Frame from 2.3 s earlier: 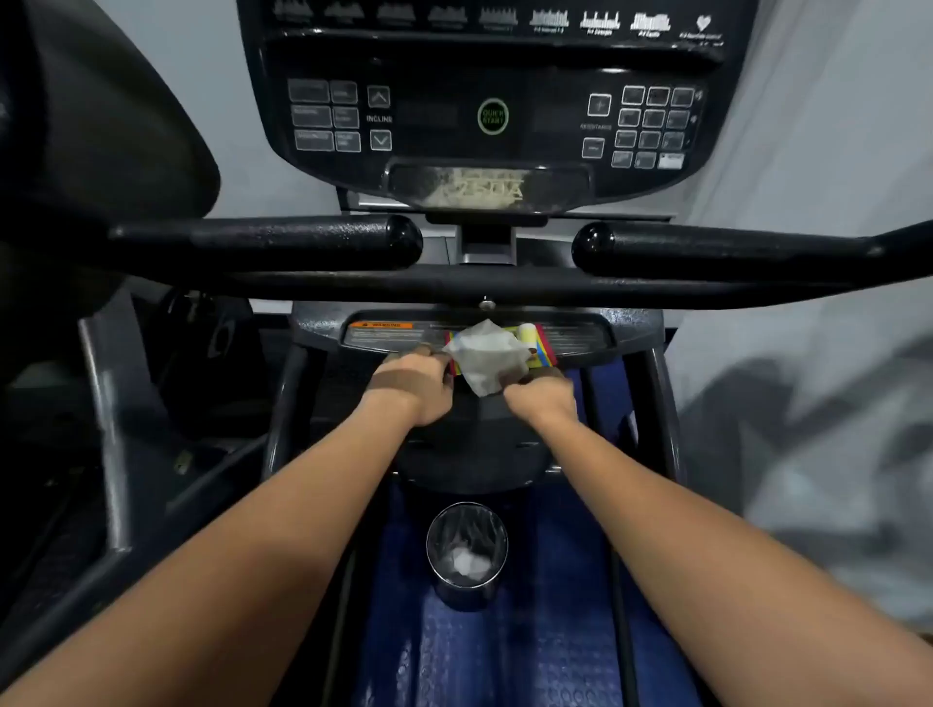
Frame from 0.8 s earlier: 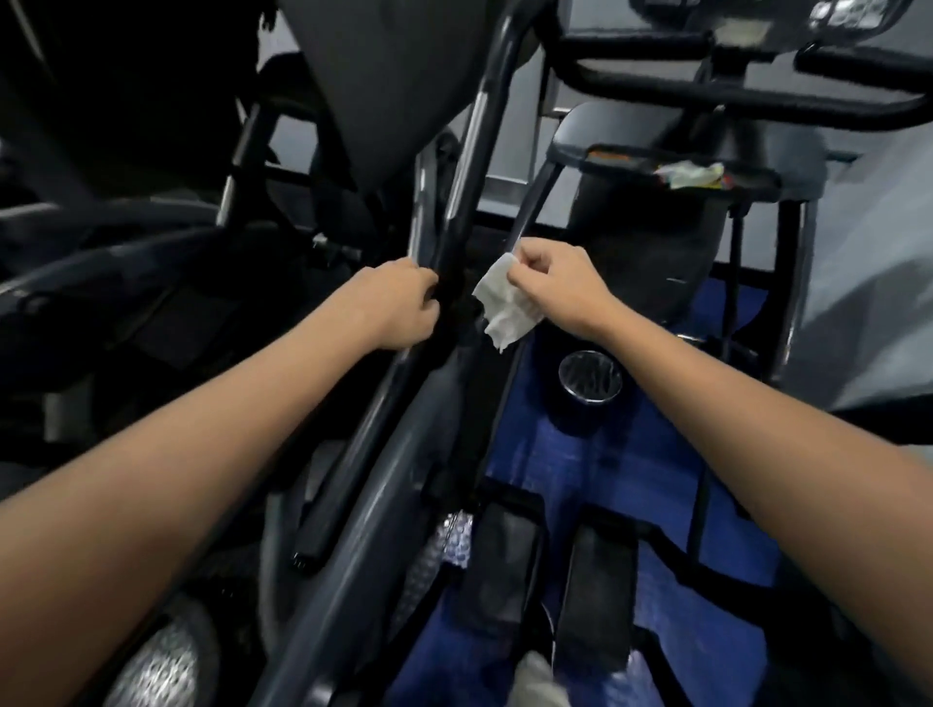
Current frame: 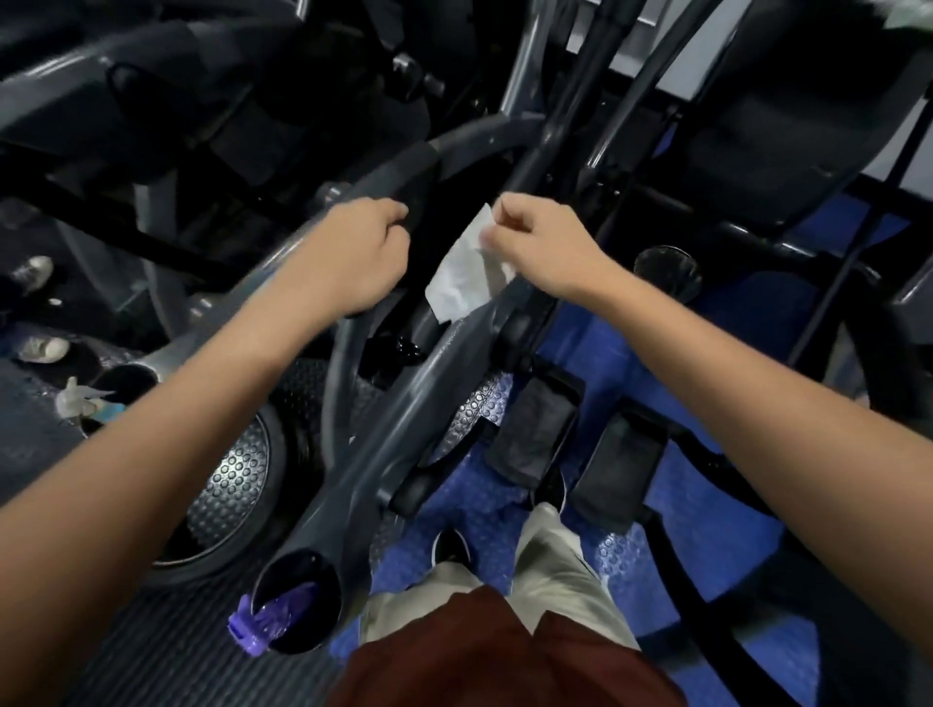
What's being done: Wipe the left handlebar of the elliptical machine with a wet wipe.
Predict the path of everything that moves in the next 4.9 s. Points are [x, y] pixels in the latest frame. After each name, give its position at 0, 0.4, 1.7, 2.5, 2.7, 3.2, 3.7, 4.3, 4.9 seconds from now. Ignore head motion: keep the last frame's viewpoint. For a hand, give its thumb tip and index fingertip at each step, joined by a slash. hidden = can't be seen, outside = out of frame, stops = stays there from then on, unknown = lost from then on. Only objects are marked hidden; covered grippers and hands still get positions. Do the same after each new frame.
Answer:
white wet wipe: [466, 271] [481, 250] [431, 319] [447, 294] [429, 319] [454, 289] [481, 251] [458, 266] [475, 252]
left hand: [394, 230]/[401, 217] [485, 273]/[467, 259] [445, 299]/[446, 350] [460, 258]/[470, 317] [445, 305]/[446, 347] [467, 272]/[458, 320] [496, 272]/[460, 265] [476, 240]/[482, 294] [493, 230]/[493, 289]
right hand: [489, 235]/[512, 248] [531, 194]/[506, 184] [522, 187]/[504, 178] [515, 186]/[501, 182] stops

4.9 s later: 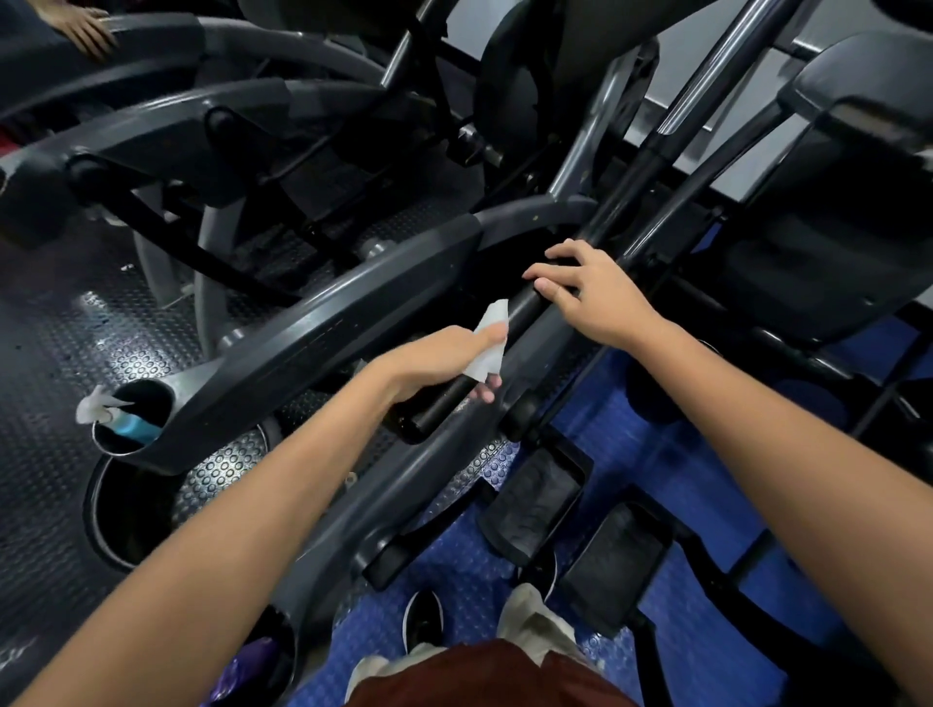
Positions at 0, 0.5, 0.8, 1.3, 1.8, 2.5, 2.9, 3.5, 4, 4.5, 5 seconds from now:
white wet wipe: [490, 343] [526, 307] [486, 348] [496, 334] [554, 281] [535, 297] [522, 308] [558, 269] [485, 348] [496, 340] [549, 277]
left hand: [510, 326]/[502, 379] [536, 323]/[497, 324] [514, 334]/[499, 381] [515, 319]/[512, 365] [571, 287]/[530, 303] [555, 307]/[519, 318] [541, 312]/[506, 336] [572, 286]/[535, 277] [520, 331]/[500, 375] [517, 318]/[498, 378] [561, 291]/[526, 295]
right hand: [540, 281]/[526, 275] [553, 268]/[534, 263] [586, 233]/[571, 230] [609, 206]/[599, 199] [601, 208]/[596, 206] [594, 211]/[594, 204] [595, 222]/[590, 211] [587, 232]/[583, 215] stops

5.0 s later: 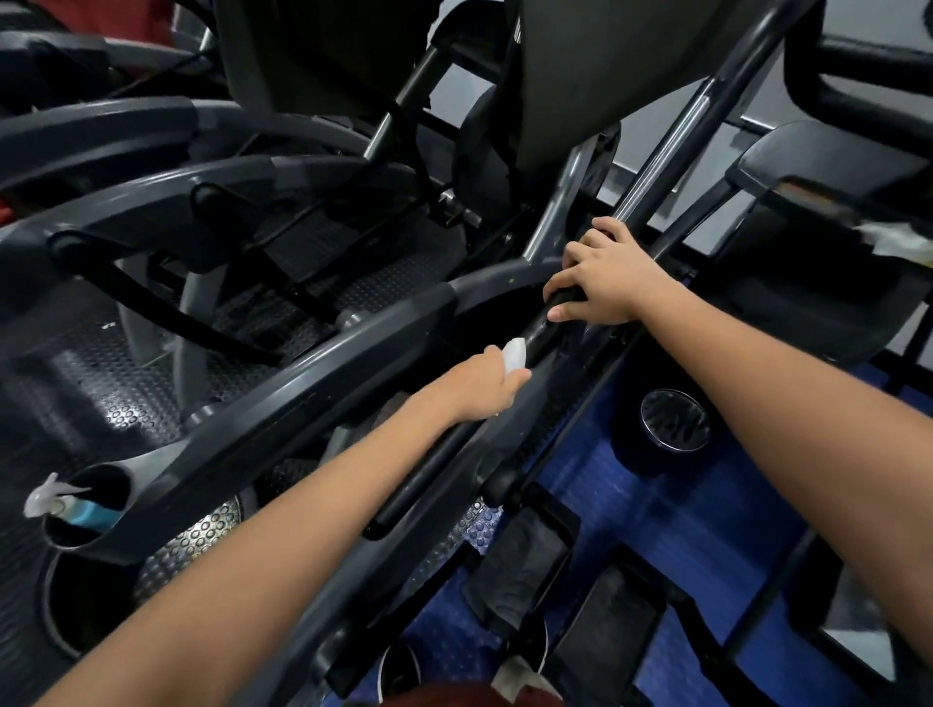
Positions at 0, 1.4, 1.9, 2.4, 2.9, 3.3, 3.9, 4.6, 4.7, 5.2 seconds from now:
white wet wipe: [515, 357] [469, 407] [565, 300] [563, 302] [596, 259] [581, 276] [640, 185] [666, 156] [658, 167] [667, 157]
left hand: [526, 372]/[494, 373] [490, 421]/[453, 428] [582, 311]/[549, 313] [580, 316]/[547, 315] [613, 277]/[584, 274] [602, 285]/[565, 277] [665, 182]/[638, 204] [703, 157]/[658, 171] [695, 162]/[655, 184] [707, 165]/[659, 167]
right hand: [545, 315]/[543, 296] [552, 291]/[553, 283] [627, 185]/[621, 189] [657, 142]/[653, 156] [655, 139]/[652, 156] [653, 137]/[649, 160] [711, 79]/[698, 73] [717, 65]/[696, 82] [718, 63]/[698, 83] [716, 58]/[693, 76]

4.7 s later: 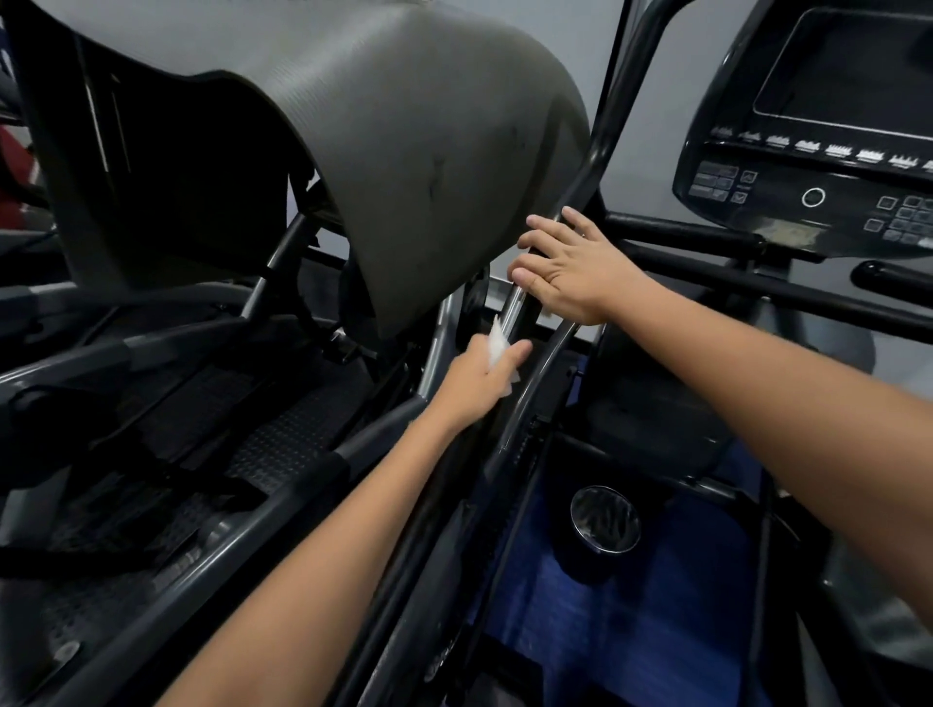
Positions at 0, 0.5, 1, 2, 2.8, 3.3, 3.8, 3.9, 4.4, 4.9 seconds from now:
white wet wipe: [499, 347] [505, 337] [516, 318] [491, 385] [493, 381] [494, 358] [520, 308] [510, 339] [517, 313] [494, 370]
left hand: [528, 344]/[502, 357] [538, 345]/[502, 342] [519, 298]/[515, 319] [505, 355]/[506, 397] [516, 357]/[506, 388] [500, 314]/[525, 384] [550, 287]/[524, 326] [521, 298]/[536, 346] [549, 310]/[514, 329] [522, 371]/[494, 380]
right hand: [520, 269]/[514, 272] [519, 260]/[508, 267] [520, 241]/[515, 258] [523, 218]/[531, 252] [524, 209]/[521, 247] stops

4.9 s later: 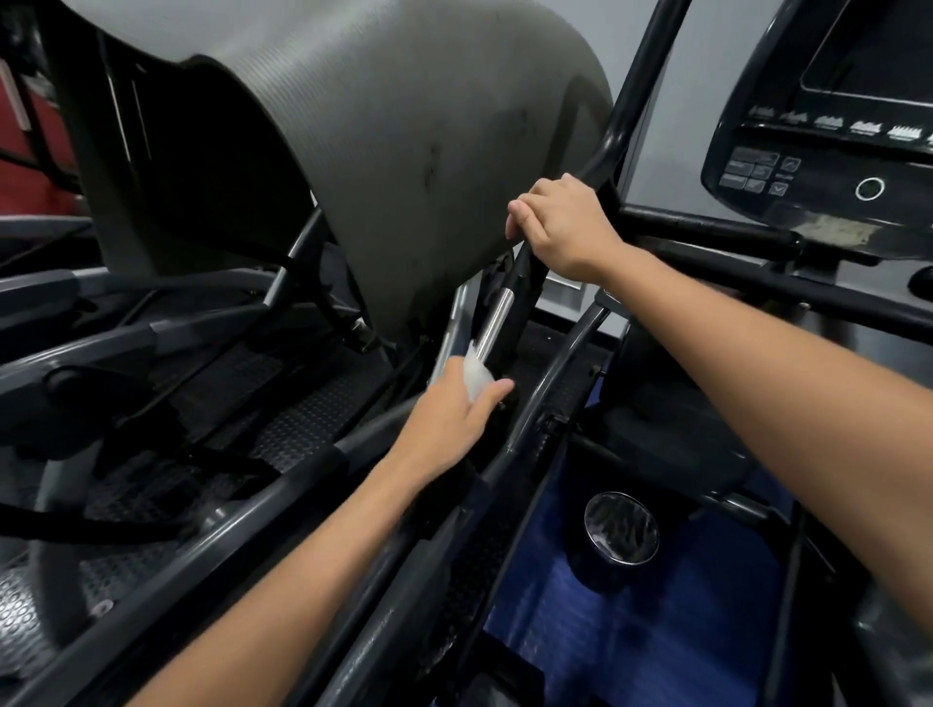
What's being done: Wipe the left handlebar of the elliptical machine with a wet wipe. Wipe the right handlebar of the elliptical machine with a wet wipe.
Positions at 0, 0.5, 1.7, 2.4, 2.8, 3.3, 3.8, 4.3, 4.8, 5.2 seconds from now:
white wet wipe: [477, 378] [475, 384] [599, 158] [578, 191] [602, 166] [565, 202] [601, 169] [562, 223] [595, 177] [557, 227]
left hand: [504, 380]/[478, 387] [494, 342]/[504, 392] [616, 177]/[586, 206] [590, 208]/[556, 201] [610, 186]/[587, 203] [593, 220]/[565, 239] [631, 160]/[606, 193] [576, 227]/[543, 231] [618, 167]/[592, 215] [570, 242]/[530, 246]
right hand: [516, 202]/[516, 242] [521, 201]/[514, 239] [666, 220]/[665, 209] [685, 226]/[682, 201] stops

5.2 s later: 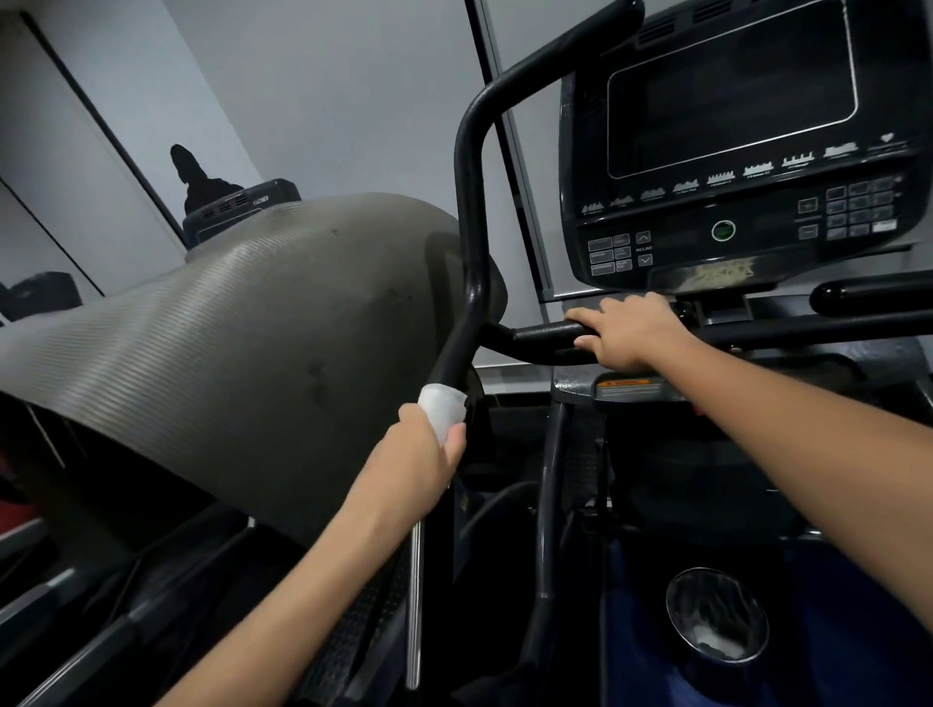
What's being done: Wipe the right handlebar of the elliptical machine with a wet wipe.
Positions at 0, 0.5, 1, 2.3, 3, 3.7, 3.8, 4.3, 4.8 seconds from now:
white wet wipe: [442, 411] [477, 321] [445, 399] [462, 354] [447, 388] [471, 315] [467, 324] [475, 324] [458, 345]
left hand: [460, 421]/[424, 440] [491, 318]/[478, 348] [466, 405]/[431, 430] [467, 350]/[449, 384] [462, 397]/[432, 420] [487, 300]/[476, 354] [479, 311]/[469, 362] [477, 340]/[469, 354] [474, 337]/[475, 386]

